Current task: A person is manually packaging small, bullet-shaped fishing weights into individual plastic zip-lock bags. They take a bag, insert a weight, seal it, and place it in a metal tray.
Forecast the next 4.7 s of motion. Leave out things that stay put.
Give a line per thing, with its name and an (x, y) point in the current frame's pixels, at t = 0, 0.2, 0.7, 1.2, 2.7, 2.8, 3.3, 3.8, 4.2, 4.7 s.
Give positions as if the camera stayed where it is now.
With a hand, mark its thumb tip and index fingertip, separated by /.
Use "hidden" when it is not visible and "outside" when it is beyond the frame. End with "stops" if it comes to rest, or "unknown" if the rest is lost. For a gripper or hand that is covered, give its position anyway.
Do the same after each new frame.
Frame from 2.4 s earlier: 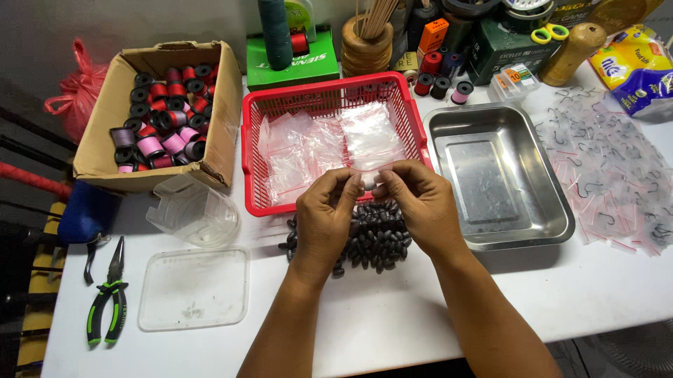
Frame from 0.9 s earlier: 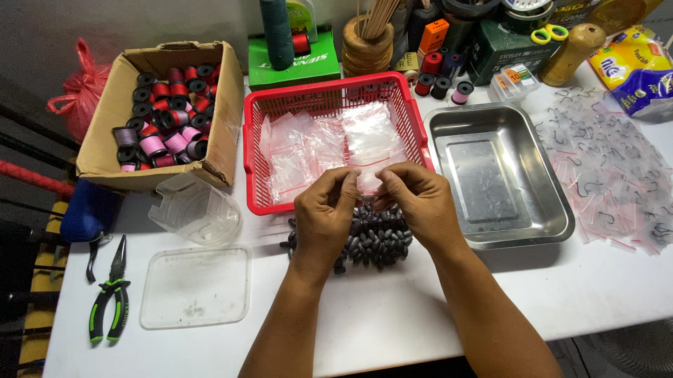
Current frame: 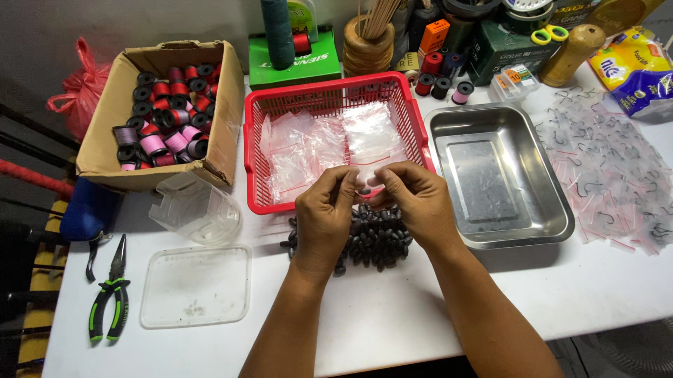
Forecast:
left hand: (354, 170)/(361, 173) (354, 171)/(360, 175) (360, 178)/(361, 174) (351, 174)/(356, 177) (354, 176)/(358, 177) (354, 177)/(358, 177) (360, 175)/(362, 175) (362, 178)/(364, 180) (364, 180)/(368, 179) (367, 181)/(371, 181)

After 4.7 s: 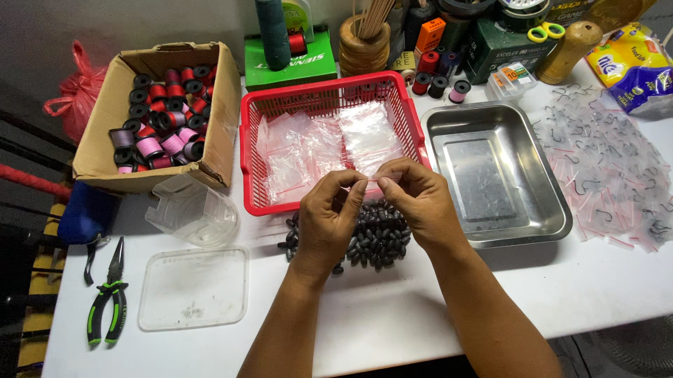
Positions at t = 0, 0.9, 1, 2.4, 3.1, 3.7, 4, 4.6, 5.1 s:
small zip-lock bag with a weight inside: (372, 188) (371, 190) (372, 190) (375, 189) (373, 174) (374, 183) (376, 186) (370, 190) (368, 189)
left hand: (363, 181)/(366, 181) (363, 180)/(363, 182) (362, 182)/(362, 182) (363, 182)/(363, 180) (385, 191)/(378, 167) (364, 178)/(364, 180) (369, 181)/(366, 186) (363, 182)/(361, 183) (359, 180)/(358, 182)
right hand: (376, 178)/(375, 176) (376, 181)/(373, 180) (376, 182)/(372, 181) (387, 178)/(385, 176) (384, 175)/(372, 161) (377, 180)/(373, 171) (377, 182)/(375, 176) stops

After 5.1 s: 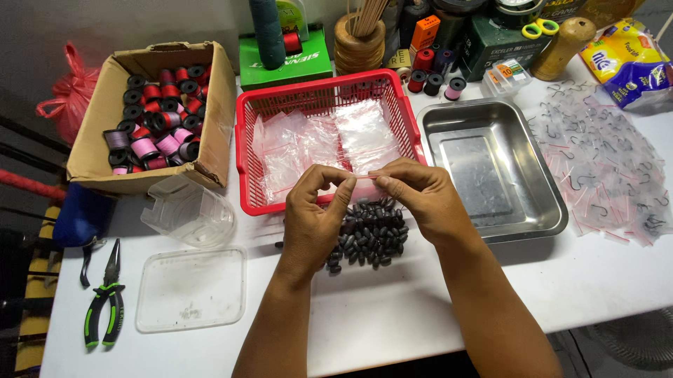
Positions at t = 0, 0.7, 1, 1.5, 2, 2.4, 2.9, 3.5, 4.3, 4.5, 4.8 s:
small zip-lock bag with a weight inside: (364, 187) (357, 180) (359, 184) (364, 189) (363, 189) (364, 188) (372, 190) (369, 178) (445, 133) (437, 122) (441, 151)
left hand: (354, 179)/(353, 180) (334, 171)/(335, 174) (347, 173)/(350, 177) (358, 183)/(352, 180) (357, 183)/(354, 185) (355, 180)/(358, 178) (363, 183)/(366, 173) (346, 174)/(334, 154) (335, 168)/(324, 152) stops
right hand: (377, 181)/(371, 176) (385, 176)/(384, 158) (371, 179)/(371, 174) (373, 177)/(371, 174) (374, 181)/(374, 178) (383, 175)/(376, 175) (370, 189)/(370, 177) (392, 185)/(377, 176) (455, 127)/(451, 125) (449, 122)/(445, 118) (450, 167)/(452, 156)

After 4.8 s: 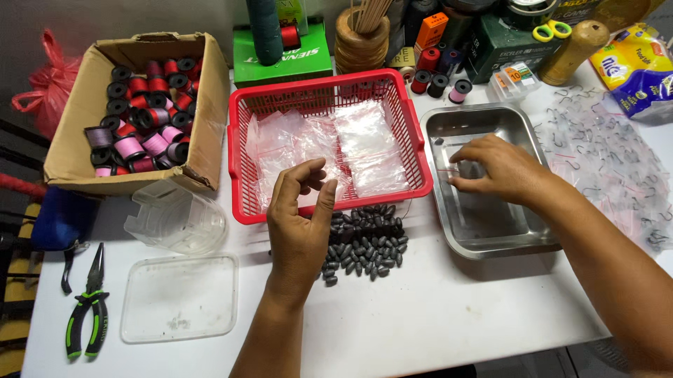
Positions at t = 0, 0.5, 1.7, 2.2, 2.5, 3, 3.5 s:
left hand: (333, 180)/(322, 162) (336, 181)/(325, 162) outside/(383, 374) (323, 352)/(315, 358) (316, 341)/(309, 320) (330, 330)/(328, 310) (326, 333)/(325, 315)
right hand: (453, 174)/(456, 162) (443, 163)/(439, 151) (409, 210)/(401, 201) (405, 237)/(396, 228) (407, 253)/(400, 240) (410, 283)/(401, 271) (469, 328)/(467, 314)

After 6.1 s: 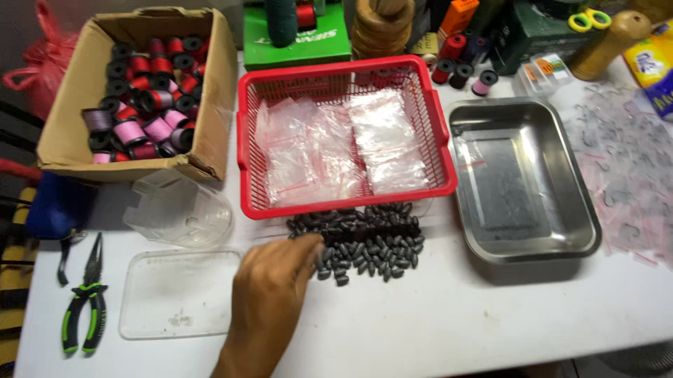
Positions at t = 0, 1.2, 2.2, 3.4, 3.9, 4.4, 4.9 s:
dark bullet-shaped fishing weight: (342, 280) (346, 283) (354, 289) (369, 203) (366, 202) (363, 212) (366, 208)
left hand: (318, 252)/(319, 241) (348, 296)/(347, 285) (353, 300)/(355, 291) (377, 209)/(376, 195) (375, 211)/(373, 195) (380, 215)/(362, 207) (381, 215)/(371, 203)
right hand: outside (419, 297)/(420, 297) (432, 192)/(431, 185) (419, 197)/(414, 188) (408, 205)/(401, 197) (405, 210)/(398, 201) (416, 234)/(406, 221)

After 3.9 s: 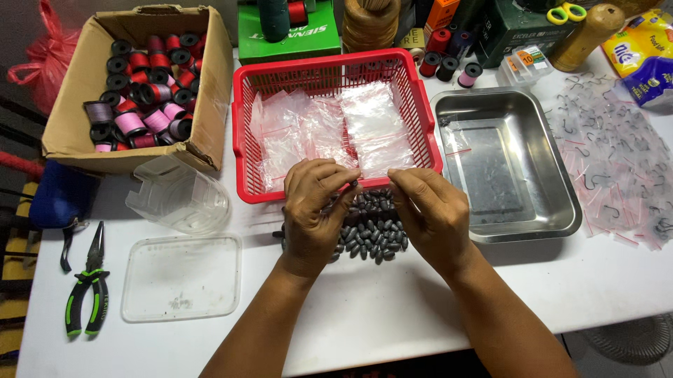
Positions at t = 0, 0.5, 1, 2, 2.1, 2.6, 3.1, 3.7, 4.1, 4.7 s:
dark bullet-shaped fishing weight: (354, 183) (351, 192) (354, 189) (359, 193) (360, 193) (379, 194) (382, 194) (387, 207) (386, 207) (374, 205)
left hand: (362, 189)/(359, 173) (366, 192)/(350, 185) (368, 193)/(358, 181) (372, 194)/(363, 185) (372, 194)/(363, 185) (379, 200)/(374, 188) (379, 202)/(377, 185) (387, 213)/(387, 199) (383, 211)/(388, 203) (371, 203)/(380, 197)
right hand: (392, 182)/(385, 174) (389, 187)/(382, 178) (398, 205)/(388, 193) (387, 210)/(380, 197) (386, 211)/(378, 198) (404, 190)/(398, 178) (410, 184)/(404, 174) (408, 174)/(398, 173) (398, 167)/(390, 168) (390, 162)/(385, 165)

